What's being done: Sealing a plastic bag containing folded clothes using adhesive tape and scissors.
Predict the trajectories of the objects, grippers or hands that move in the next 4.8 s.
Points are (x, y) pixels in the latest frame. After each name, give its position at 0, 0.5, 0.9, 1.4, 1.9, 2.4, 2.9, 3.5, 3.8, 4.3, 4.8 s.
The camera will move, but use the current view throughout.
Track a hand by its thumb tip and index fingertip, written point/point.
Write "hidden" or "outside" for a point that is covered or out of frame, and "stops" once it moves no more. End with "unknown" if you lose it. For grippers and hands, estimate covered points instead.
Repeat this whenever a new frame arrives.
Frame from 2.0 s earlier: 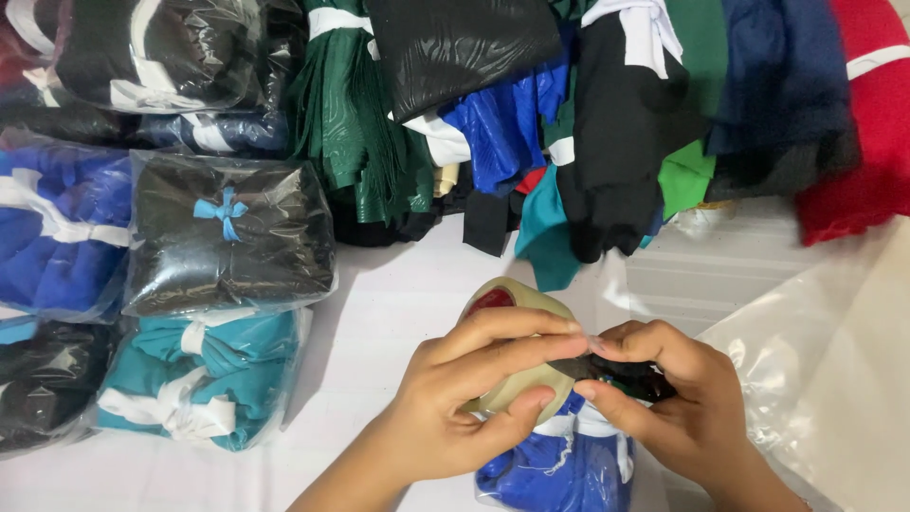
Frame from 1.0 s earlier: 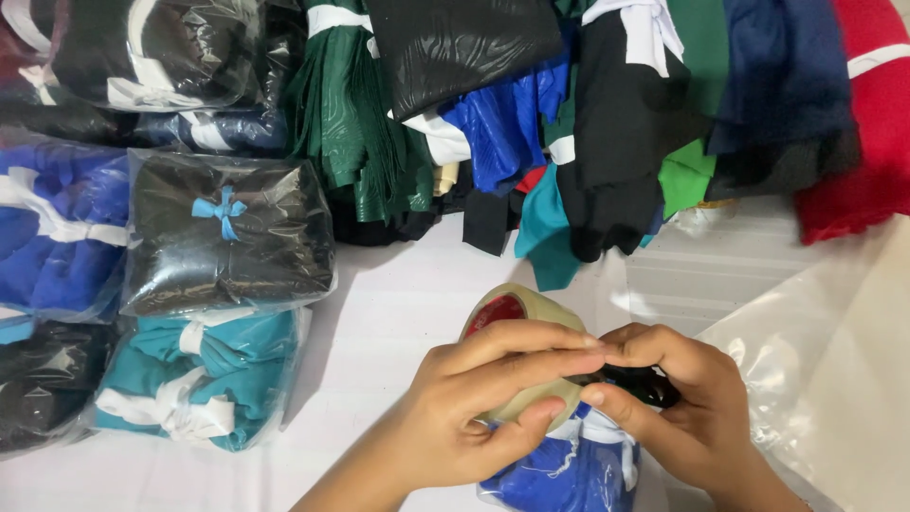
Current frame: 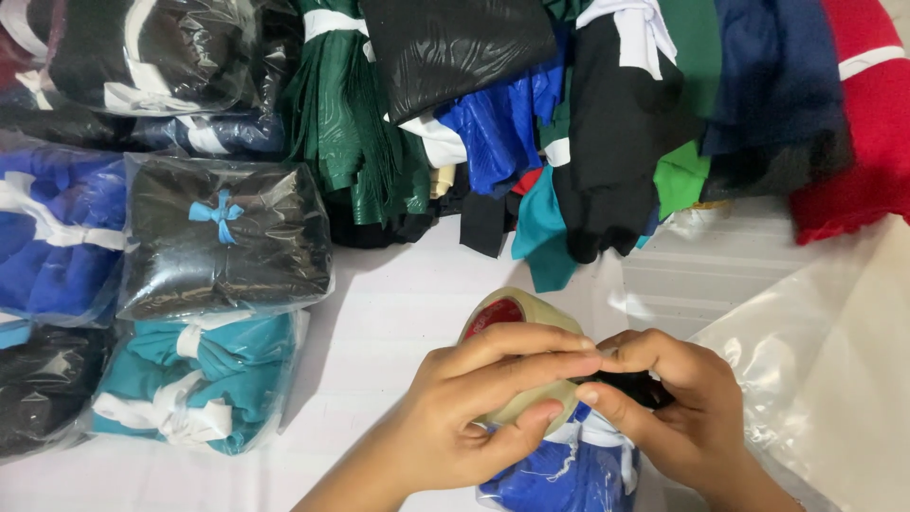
roll of clear tape with red core: (518, 356) (515, 366) (515, 362) (493, 326) (396, 277) (426, 310) stops
black thread snips: (626, 387) (666, 291) (676, 316) (673, 314) stops
clear bag of folded blue clothes with white ties: (560, 449) (560, 449) (560, 449) (560, 449) (560, 449) (560, 449) (604, 444) (602, 339) (608, 345) (612, 368) (608, 370)
strip of clear tape: hidden hidden hidden hidden hidden (802, 170) (797, 177) (849, 217) (839, 221) (747, 304) (737, 344)
left hand: (557, 399)/(593, 359) (535, 377)/(563, 329) (535, 368)/(547, 320) (532, 355)/(577, 343) (439, 288)/(495, 253) (554, 375)/(545, 293) (565, 500)/(570, 296) (557, 388)/(557, 314) (561, 399)/(569, 331) (573, 438)/(569, 345) (575, 452)/(551, 369)
right hand: (586, 394)/(596, 375) (642, 300)/(666, 278) (628, 290)/(634, 268) (594, 339)/(597, 339) (690, 295)/(687, 298) (681, 289)/(775, 198) (736, 294)/(767, 208) (813, 364)/(809, 254) (809, 367)/(795, 266) (805, 375)/(738, 334) (788, 374)/(734, 365)

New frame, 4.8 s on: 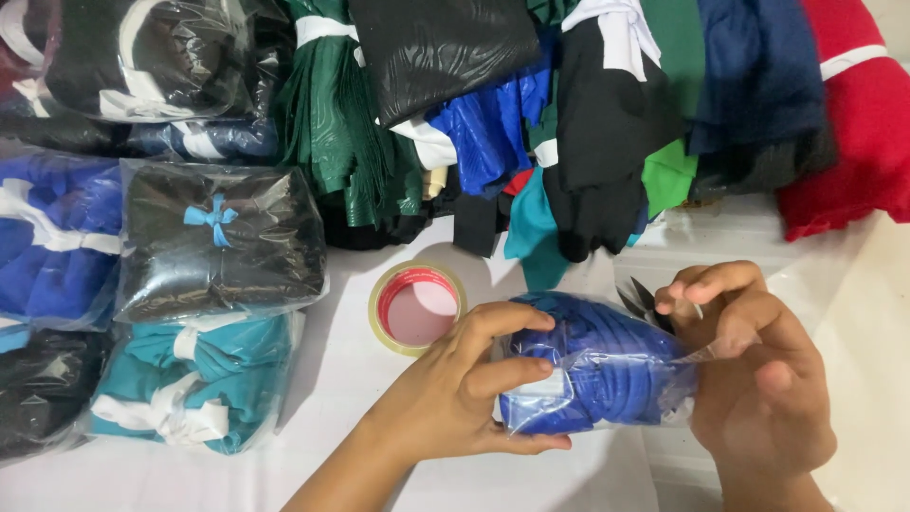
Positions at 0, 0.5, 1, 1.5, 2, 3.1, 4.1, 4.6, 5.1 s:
clear bag of folded blue clothes with white ties: (594, 366) (594, 371) (559, 372) (559, 410) (565, 408) (565, 407) (599, 405) (604, 420) (606, 420)
strip of clear tape: (722, 338) (721, 361) (703, 339) (599, 370) (587, 384) (595, 370) (619, 320) (608, 391) (606, 390)
left hand: (566, 448)/(540, 366) (555, 445)/(529, 350) (494, 337)/(524, 303) (543, 407)/(538, 331) (552, 421)/(558, 349) (560, 432)/(558, 342) (579, 446)/(559, 340) (597, 478)/(590, 391) (597, 474)/(595, 407)
right hand: (770, 367)/(721, 359) (783, 367)/(725, 378) (764, 334)/(700, 351) (628, 351)/(621, 371) (603, 369)/(622, 390) (618, 351)/(643, 379) (624, 372)/(632, 359) (634, 370)/(620, 408) (635, 370)/(621, 401)

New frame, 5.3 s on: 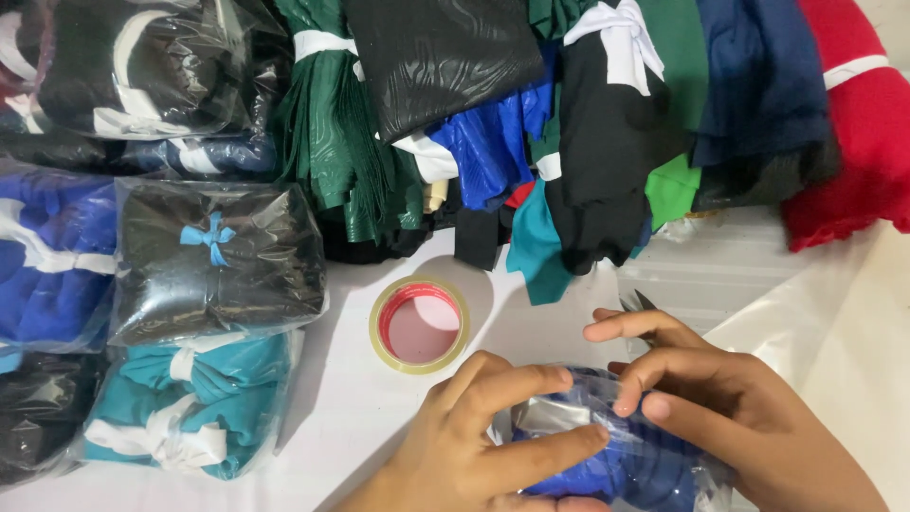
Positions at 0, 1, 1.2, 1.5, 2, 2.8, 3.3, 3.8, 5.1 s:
clear bag of folded blue clothes with white ties: (611, 447) (623, 459) (625, 460) (627, 461) (634, 462) (608, 438) (605, 424) (603, 419) (585, 411)
left hand: (601, 501)/(601, 434) (598, 480)/(612, 462) (606, 464)/(607, 477) (604, 478)/(612, 484) (585, 495)/(620, 481) outside/(568, 345) (598, 503)/(561, 350) (595, 493)/(541, 323) (544, 393)/(552, 371)
right hand: (635, 389)/(623, 420) (617, 400)/(608, 407) (613, 407)/(618, 416) (605, 409)/(620, 423) (626, 333)/(647, 332) (630, 510)/(569, 375) (619, 470)/(628, 357) (629, 476)/(625, 311) (643, 387)/(587, 319)

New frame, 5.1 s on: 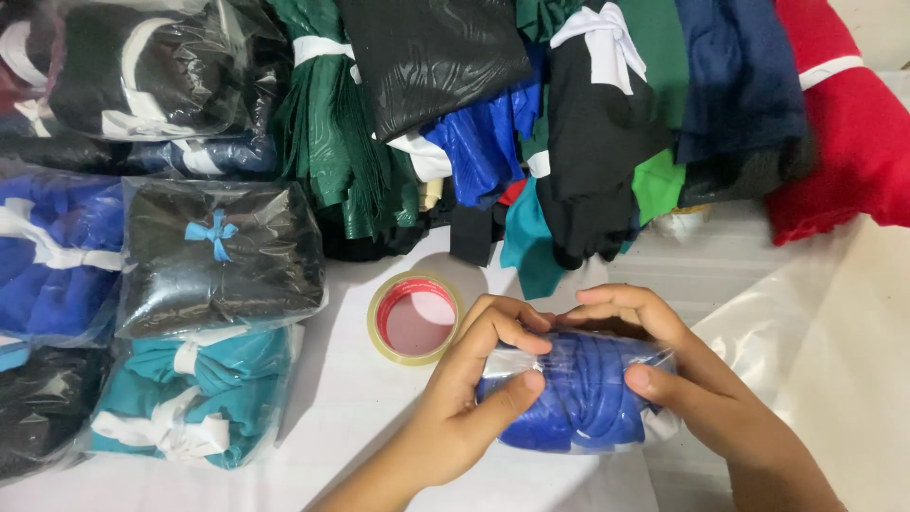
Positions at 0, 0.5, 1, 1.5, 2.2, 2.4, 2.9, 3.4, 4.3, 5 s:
clear bag of folded blue clothes with white ties: (576, 391) (559, 363) (554, 375) (542, 361) (533, 336) (550, 331) (561, 320) (567, 314) (566, 307) (561, 312)
left hand: (536, 371)/(544, 353) (507, 336)/(511, 321) (501, 327)/(507, 281) (450, 289)/(466, 270) (424, 270)/(459, 258) (439, 281)/(448, 238) (469, 292)/(458, 240) (459, 296)/(460, 232) (541, 376)/(472, 248) (543, 398)/(479, 248)
right hand: (631, 367)/(579, 307) (683, 416)/(593, 271) (596, 352)/(612, 246) (670, 329)/(618, 243) (645, 343)/(596, 263) (654, 315)/(607, 264) (663, 296)/(611, 263) (663, 288)/(603, 254) (673, 308)/(629, 260) (674, 333)/(641, 268)

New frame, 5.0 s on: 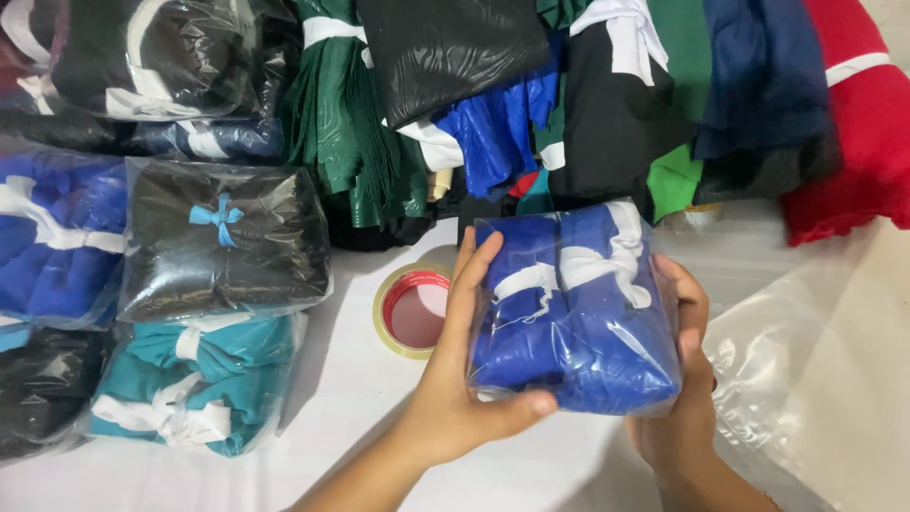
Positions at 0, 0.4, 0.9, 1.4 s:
left hand: (556, 399)/(491, 242) (539, 369)/(488, 241) (559, 397)/(491, 240) (551, 381)/(490, 241)

